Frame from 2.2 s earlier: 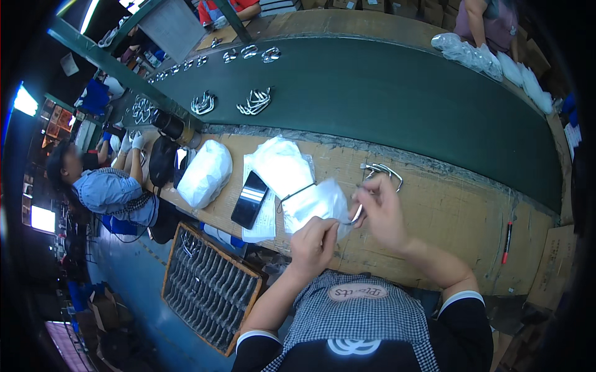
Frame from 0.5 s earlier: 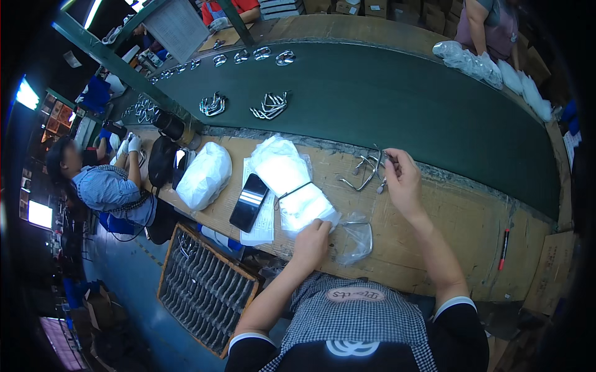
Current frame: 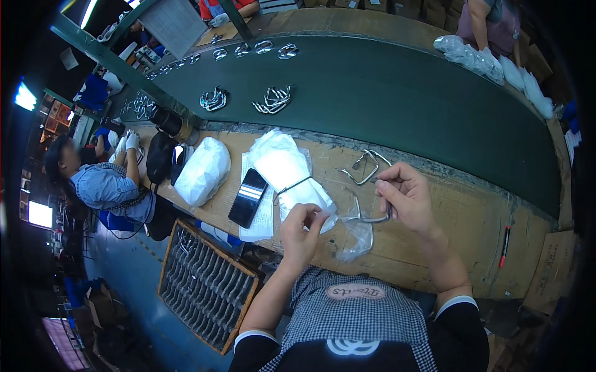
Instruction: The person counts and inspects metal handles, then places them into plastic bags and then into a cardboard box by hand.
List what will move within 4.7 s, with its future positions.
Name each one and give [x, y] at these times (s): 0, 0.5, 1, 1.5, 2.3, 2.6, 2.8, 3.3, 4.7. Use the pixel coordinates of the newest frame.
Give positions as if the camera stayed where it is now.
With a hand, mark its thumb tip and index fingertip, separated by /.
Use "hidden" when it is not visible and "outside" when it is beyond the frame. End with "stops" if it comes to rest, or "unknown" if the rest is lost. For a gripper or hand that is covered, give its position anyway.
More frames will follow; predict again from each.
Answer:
chrome metal handle: [382, 217] [372, 223] [361, 224] [354, 250] [368, 232] hidden hidden hidden hidden
chrome metal handle: [367, 177] [367, 177] [367, 177] [367, 177] [362, 160] [356, 221] [348, 209] [358, 213] hidden
chrome metal handle: [383, 158] [383, 158] [383, 158] [383, 158] [383, 158] [383, 158] [383, 158] [383, 158] [354, 212]
clear plastic bag: [314, 206] [319, 210] [338, 188] [334, 239] [353, 234] [353, 234] [353, 234] hidden hidden
clear plastic bag: hidden hidden hidden hidden [310, 205] [314, 203] [325, 193] [349, 228] hidden
clear plastic bag: hidden hidden hidden hidden hidden hidden hidden [309, 204] [344, 223]
left hand: [319, 215]/[320, 211] [330, 227]/[339, 220] [349, 231]/[349, 228] [354, 247]/[353, 244] [308, 204]/[302, 205] [315, 209]/[313, 208] [326, 218]/[324, 220] [317, 226]/[310, 211] [332, 226]/[332, 221]
right hand: [380, 182]/[379, 179] [364, 190]/[364, 193] [369, 210]/[372, 207] [358, 258]/[362, 254] [360, 162]/[363, 154] [350, 178]/[351, 180] [350, 192]/[353, 195] [355, 246]/[348, 240] [357, 249]/[354, 241]

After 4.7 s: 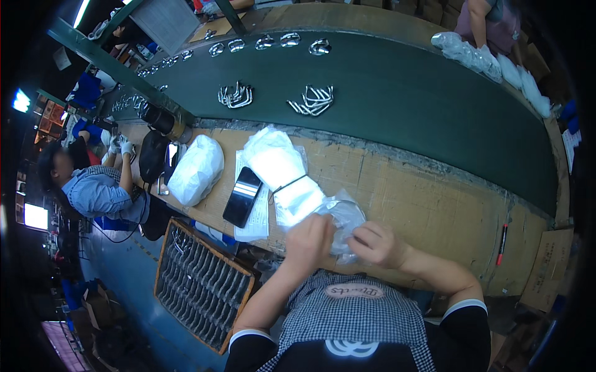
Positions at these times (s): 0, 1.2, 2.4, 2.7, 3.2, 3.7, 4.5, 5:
bunch of chrome handles: [312, 101] [366, 157] [384, 172] stops
chrome metal handle: hidden hidden [359, 226] [356, 236] [355, 213] hidden hidden hidden
chrome metal handle: hidden hidden hidden hidden hidden [387, 183] [354, 215] [357, 210]
clear plastic bag: hidden [311, 202] [307, 204] [331, 198] [355, 227] [355, 227] hidden hidden
clear plastic bag: hidden hidden hidden hidden [313, 203] [311, 204] [323, 204] [348, 222]
left hand: [329, 226]/[329, 222] [313, 210]/[301, 191] [316, 213]/[318, 210] [345, 229]/[342, 227] [318, 216]/[312, 212] [310, 210]/[303, 209] [325, 221]/[328, 217] [304, 209]/[302, 205]
right hand: [355, 249]/[351, 241] [366, 170]/[375, 165] [357, 183]/[357, 184] [355, 227]/[355, 223] [369, 224]/[364, 214] [396, 187]/[393, 173] [357, 190]/[359, 194] [345, 250]/[343, 244]

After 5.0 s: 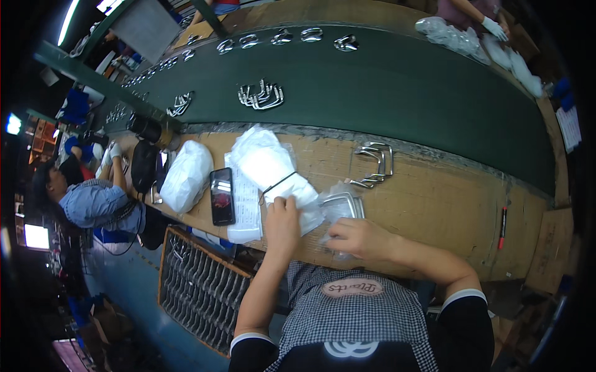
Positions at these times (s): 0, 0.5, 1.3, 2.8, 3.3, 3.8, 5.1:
chrome metal handle: hidden [371, 154] [345, 200] hidden hidden hidden hidden
chrome metal handle: hidden hidden [378, 170] [347, 199] hidden hidden hidden
chrome metal handle: hidden hidden [380, 167] [380, 167] [380, 156] [344, 227] hidden
clear plastic bag: [296, 197] [299, 200] [336, 216] hidden hidden hidden hidden
clear plastic bag: hidden hidden [293, 193] [334, 214] [340, 221] hidden hidden
clear plastic bag: hidden hidden hidden hidden [295, 196] [306, 203] [338, 220]
left hand: [295, 205]/[293, 202] [296, 201]/[290, 200] [311, 215]/[306, 207] [315, 213]/[314, 213] [303, 205]/[296, 202] [318, 215]/[318, 209] [297, 207]/[293, 206]
right hand: [339, 244]/[336, 238] [379, 160]/[377, 151] [342, 243]/[340, 235] [346, 242]/[345, 235] [363, 177]/[357, 166] [347, 184]/[348, 184] [305, 125]/[307, 115]

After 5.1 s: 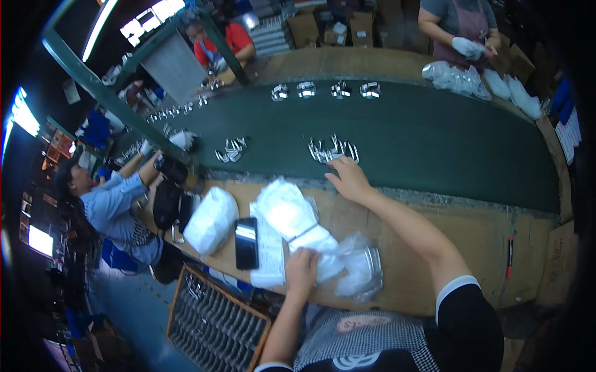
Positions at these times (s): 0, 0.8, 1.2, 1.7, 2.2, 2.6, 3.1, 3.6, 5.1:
bunch of chrome handles: [333, 151] [385, 210] [382, 220] stops
chrome metal handle: hidden hidden [403, 212] [363, 270] [343, 263] [363, 253] hidden hidden hidden
chrome metal handle: hidden hidden hidden hidden hidden hidden [394, 212] [364, 260] hidden
clear plastic bag: [317, 251] [311, 248] [315, 243] [318, 248] [340, 261] [350, 260] [357, 266] hidden hidden
clear plastic bag: hidden hidden hidden hidden hidden [312, 246] [316, 246] [342, 244] hidden
left hand: [317, 255]/[314, 255] [312, 258]/[310, 256] [319, 250]/[318, 245] [330, 258]/[329, 257] [359, 284]/[359, 286] [315, 255]/[312, 253] [317, 253]/[312, 251] [342, 267]/[344, 265] [376, 281]/[372, 281]
right hand: [326, 180]/[328, 171] [379, 223]/[377, 213] [402, 205]/[403, 197] [358, 231]/[358, 232] [363, 288]/[364, 282] [352, 292]/[348, 285] [392, 211]/[392, 205] [364, 240]/[367, 241] [378, 251]/[382, 244]

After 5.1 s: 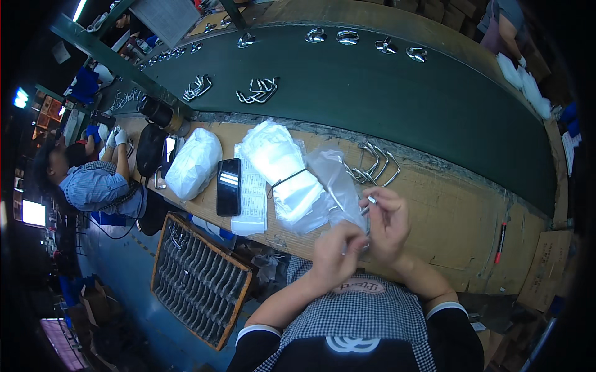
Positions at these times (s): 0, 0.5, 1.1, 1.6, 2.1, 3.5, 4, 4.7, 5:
chrome metal handle: [367, 219] [345, 211] hidden hidden hidden hidden hidden hidden hidden
chrome metal handle: hidden hidden [388, 162] [359, 233] [342, 213] hidden hidden hidden hidden
chrome metal handle: hidden hidden hidden hidden hidden hidden hidden [374, 192] [355, 206]
clear plastic bag: [335, 186] [341, 218] [342, 220] hidden hidden hidden hidden hidden hidden
clear plastic bag: hidden hidden [300, 195] [306, 198] [333, 213] hidden hidden hidden hidden
clear plastic bag: hidden hidden hidden hidden hidden [327, 182] [342, 216] [343, 220] hidden
clear plastic bag: hidden hidden hidden hidden hidden hidden [300, 193] [301, 192] [316, 190]
left hand: [364, 239]/[360, 238] [315, 223]/[313, 214] [301, 206]/[294, 205] [305, 213]/[312, 207] [341, 241]/[344, 235] [330, 217]/[329, 214] [310, 207]/[306, 202] [306, 202]/[308, 196] [324, 209]/[326, 205]
right hand: [369, 205]/[374, 198] [357, 246]/[357, 236] [380, 174]/[383, 164] [354, 182]/[352, 184] [349, 243]/[356, 240] [353, 191]/[357, 193] [341, 251]/[336, 241] [363, 157]/[362, 154] [353, 183]/[354, 179]

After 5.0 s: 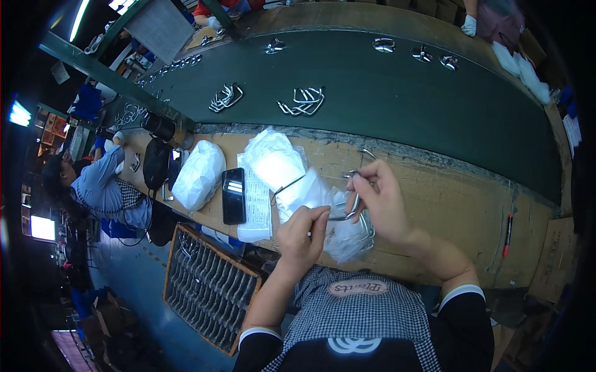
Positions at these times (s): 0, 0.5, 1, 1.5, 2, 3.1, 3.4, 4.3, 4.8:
chrome metal handle: [354, 208] [334, 218] [353, 208] hidden hidden hidden hidden hidden hidden
chrome metal handle: [369, 156] [369, 156] [369, 156] [369, 164] [365, 219] hidden hidden hidden hidden
clear plastic bag: [315, 195] [327, 220] [343, 222] [349, 228] hidden hidden hidden hidden hidden
stack of bagged handles: hidden hidden hidden [350, 231] [350, 231] [354, 221] [354, 235] outside outside
left hand: [324, 214]/[326, 209] [345, 251]/[346, 249] [309, 212]/[305, 208] [303, 212]/[293, 213] [307, 211]/[305, 208] [359, 247]/[351, 226] [341, 250]/[349, 232] [411, 269]/[426, 264] [405, 268]/[418, 267]
right hand: [350, 186]/[351, 182] [345, 251]/[352, 248] [351, 252]/[350, 245] [341, 195]/[341, 185] [350, 171]/[352, 175] [340, 220]/[348, 208] [345, 231]/[343, 218] outside/[471, 370] [541, 304]/[548, 305]

